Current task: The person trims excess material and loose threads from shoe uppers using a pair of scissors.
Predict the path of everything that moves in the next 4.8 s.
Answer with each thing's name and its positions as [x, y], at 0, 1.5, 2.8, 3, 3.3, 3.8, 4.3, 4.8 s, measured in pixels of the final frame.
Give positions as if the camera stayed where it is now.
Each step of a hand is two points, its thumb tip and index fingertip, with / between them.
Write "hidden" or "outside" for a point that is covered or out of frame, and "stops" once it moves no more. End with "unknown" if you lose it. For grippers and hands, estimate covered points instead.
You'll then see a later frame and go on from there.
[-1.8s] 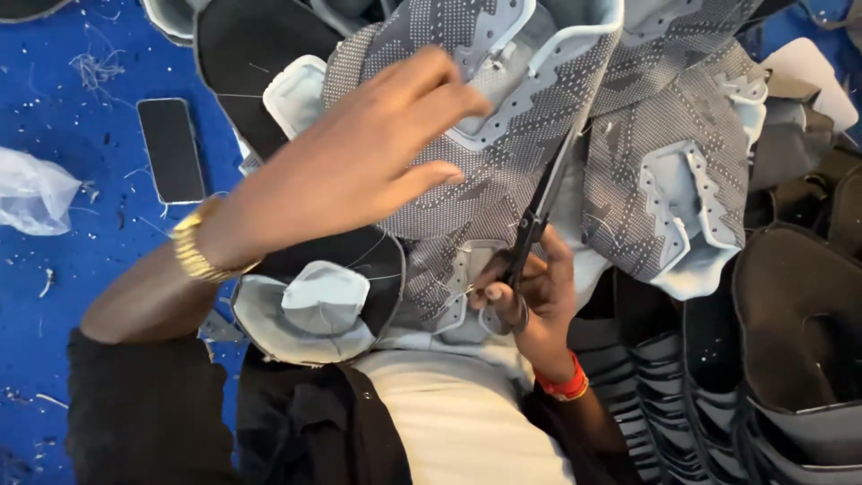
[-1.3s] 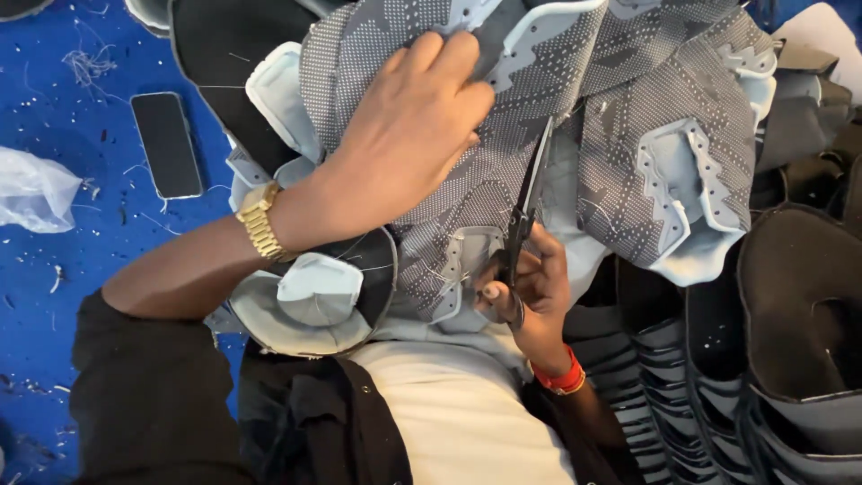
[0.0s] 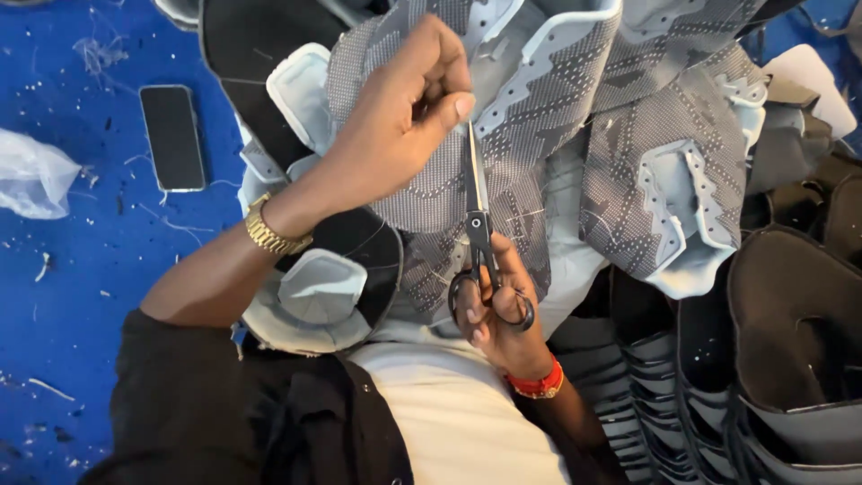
black-handled scissors: [478, 225] [501, 205] [494, 230] [492, 225] [484, 239] [486, 225] [482, 225] [476, 221]
grey patterned shoe upper: [492, 108] [489, 83] [479, 81] [484, 81] [484, 84] [502, 84] stops
left hand: [466, 106]/[444, 91] [376, 73]/[346, 41] [462, 134]/[475, 74] [457, 128]/[458, 100] [454, 121]/[452, 110] [463, 101]/[454, 82] [465, 98]/[450, 83] [452, 79]/[447, 72]
right hand: [519, 299]/[486, 239] [496, 283]/[503, 216] [483, 309]/[499, 238] [483, 300]/[499, 234] [516, 308]/[486, 245] [541, 284]/[491, 237] [535, 287]/[484, 237] [523, 282]/[479, 230]

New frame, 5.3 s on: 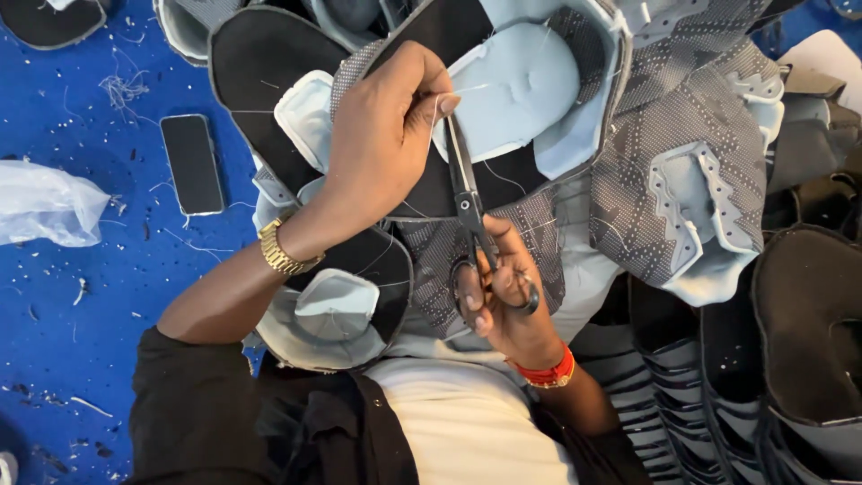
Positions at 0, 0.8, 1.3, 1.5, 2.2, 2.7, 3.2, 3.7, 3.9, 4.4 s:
black-handled scissors: [467, 206] [464, 213] [469, 232] [488, 225] [491, 201] [504, 209] [514, 210] [529, 213] [525, 212] [514, 198]
grey patterned shoe upper: [492, 97] [488, 96] [503, 103] [494, 104] [475, 113] [481, 114] [490, 107] [475, 99] stops
left hand: [451, 91]/[433, 89] [436, 75]/[420, 84] [455, 50]/outside [492, 104]/outside [466, 119]/[437, 44] [472, 127]/[483, 73] [476, 117]/[507, 54] [517, 135]/[532, 80] [514, 119]/[517, 94] [522, 74]/[514, 63]
right hand: [514, 271]/[480, 225] [501, 279]/[474, 226] [466, 297]/[475, 239] [478, 298]/[488, 240] [531, 280]/[497, 216] [562, 290]/[506, 235] [529, 297]/[515, 230] [515, 284]/[531, 230] [513, 283]/[526, 228] [548, 268]/[519, 217]

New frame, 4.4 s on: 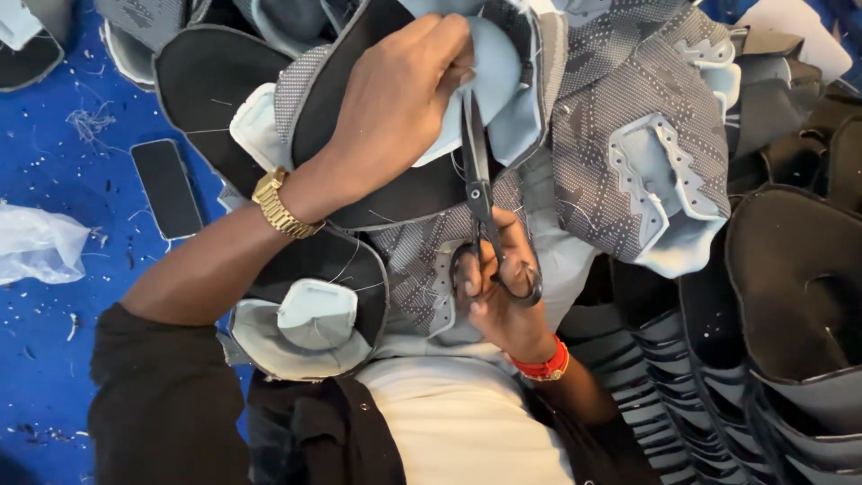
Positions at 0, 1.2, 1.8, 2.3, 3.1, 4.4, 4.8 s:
black-handled scissors: [478, 195] [475, 166] [488, 176] [488, 170] [478, 187] [515, 201] [516, 196]
left hand: [465, 70]/[454, 61] [460, 64]/[443, 56] [425, 78]/[435, 67] [428, 83]/[434, 69] [423, 91]/[441, 60] [468, 228]/[458, 194] [465, 279]/[467, 255]
right hand: [518, 262]/[487, 213] [519, 229]/[485, 197] [550, 230]/[503, 200] [549, 228]/[497, 189] [542, 239]/[492, 211] [487, 266]/[518, 219] [507, 234]/[522, 200]

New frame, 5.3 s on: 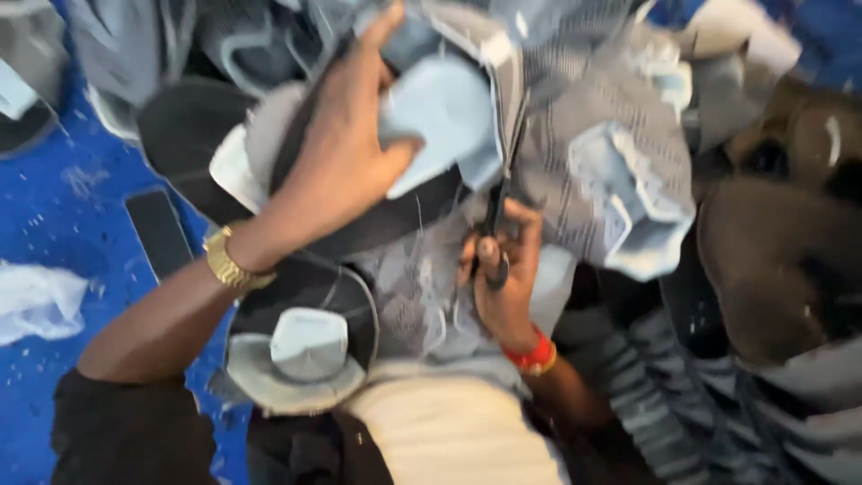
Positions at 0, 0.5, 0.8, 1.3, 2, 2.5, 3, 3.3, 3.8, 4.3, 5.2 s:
black-handled scissors: [496, 209] [457, 246] [457, 235] [443, 248] [423, 259] [417, 279] [442, 267] [469, 258] [473, 239] [467, 233] [511, 226]
grey patterned shoe upper: [411, 121] [372, 116] [384, 128] [393, 123] [400, 117] [402, 118] [409, 114] [406, 117] [410, 111] [407, 91] [246, 44]
left hand: [414, 140]/[414, 29] [331, 181]/[346, 175] [352, 208]/[350, 169] [389, 189]/[377, 168] [370, 174]/[350, 176] [367, 178]/[349, 179] [329, 173]/[326, 165] [387, 196]/[331, 101] [388, 200]/[374, 116] [382, 199]/[362, 107] unknown
right hand: [489, 240]/[506, 206] [448, 313]/[474, 265] [464, 301]/[471, 249] [452, 315]/[460, 264] [484, 309]/[438, 272] [475, 330]/[428, 280] [466, 343]/[456, 275] [445, 319]/[485, 262] [449, 294]/[493, 236] [458, 291]/[490, 241] [486, 264]/[521, 233]

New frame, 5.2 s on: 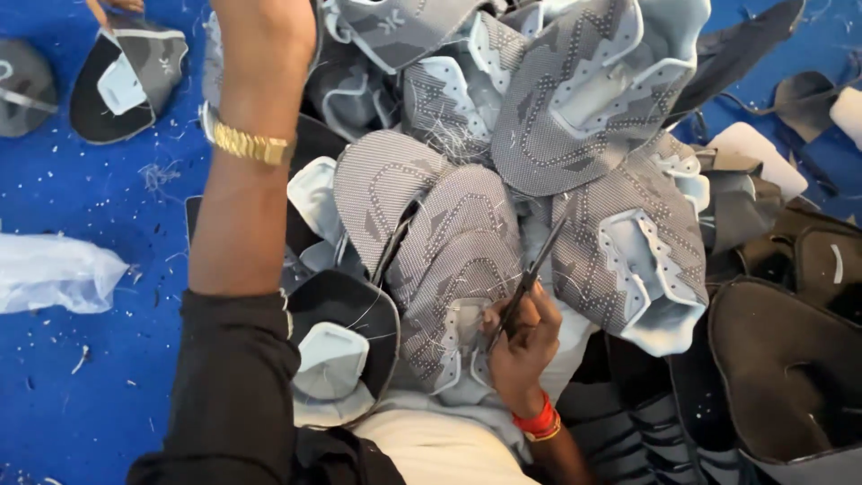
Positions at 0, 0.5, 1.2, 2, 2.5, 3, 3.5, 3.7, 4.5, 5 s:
black-handled scissors: [528, 280] [534, 292] [536, 284] [543, 307] [554, 306] [514, 292] [524, 230] [537, 235] [579, 277] [493, 293]
grey patterned shoe upper: [323, 98] [246, 65] stops
grey patterned shoe upper: [593, 97] [593, 97] [615, 117] [755, 126] outside [460, 141] [445, 168] [430, 161] [481, 162] [468, 171]
grey patterned shoe upper: [738, 51] [738, 51] [738, 51] [753, 76] [760, 87] [656, 118] [666, 125] [675, 113] [696, 99] [696, 99]
right hand: [500, 314]/[538, 288] [497, 325]/[539, 301] [506, 308]/[546, 285] [491, 326]/[517, 316] [506, 332]/[562, 313] [481, 376]/[535, 303] [550, 311]/[516, 236] [520, 300]/[544, 237] [528, 313]/[590, 277] [491, 368]/[504, 297]

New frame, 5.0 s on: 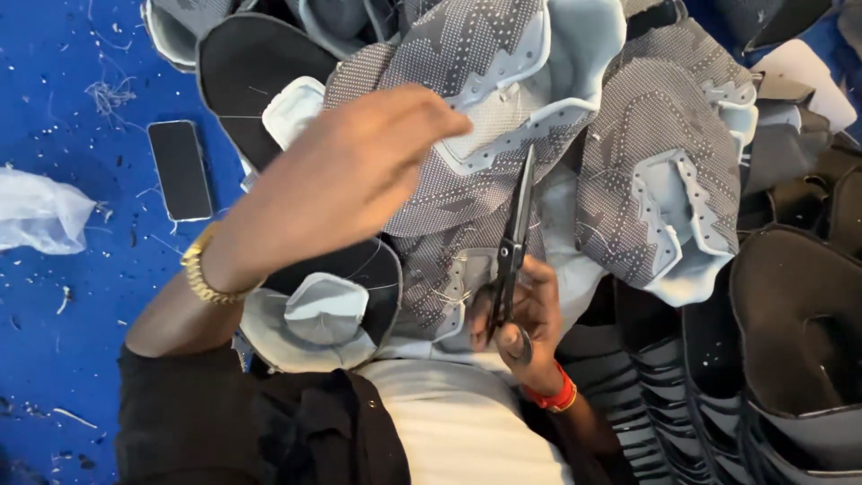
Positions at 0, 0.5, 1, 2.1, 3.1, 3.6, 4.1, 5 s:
black-handled scissors: [510, 252] [514, 262] [474, 256] [460, 234] [588, 226] [552, 218] [557, 206] [550, 213]
grey patterned shoe upper: [498, 115] [493, 106] [479, 110] [480, 113] [503, 98] [510, 94] stops
left hand: [414, 166]/[462, 128] [466, 169]/[468, 157] [458, 150]/[439, 139] [429, 139]/[409, 131] [574, 195]/[620, 91] [547, 106]/[566, 82] [569, 103]/[573, 94] [580, 88]/[559, 88]
right hand: [506, 332]/[522, 255] [532, 345]/[516, 269] [527, 314]/[485, 267] [515, 290]/[471, 242] [577, 311]/[583, 236] [560, 299]/[554, 224] [574, 281]/[551, 217] [568, 292]/[548, 220]

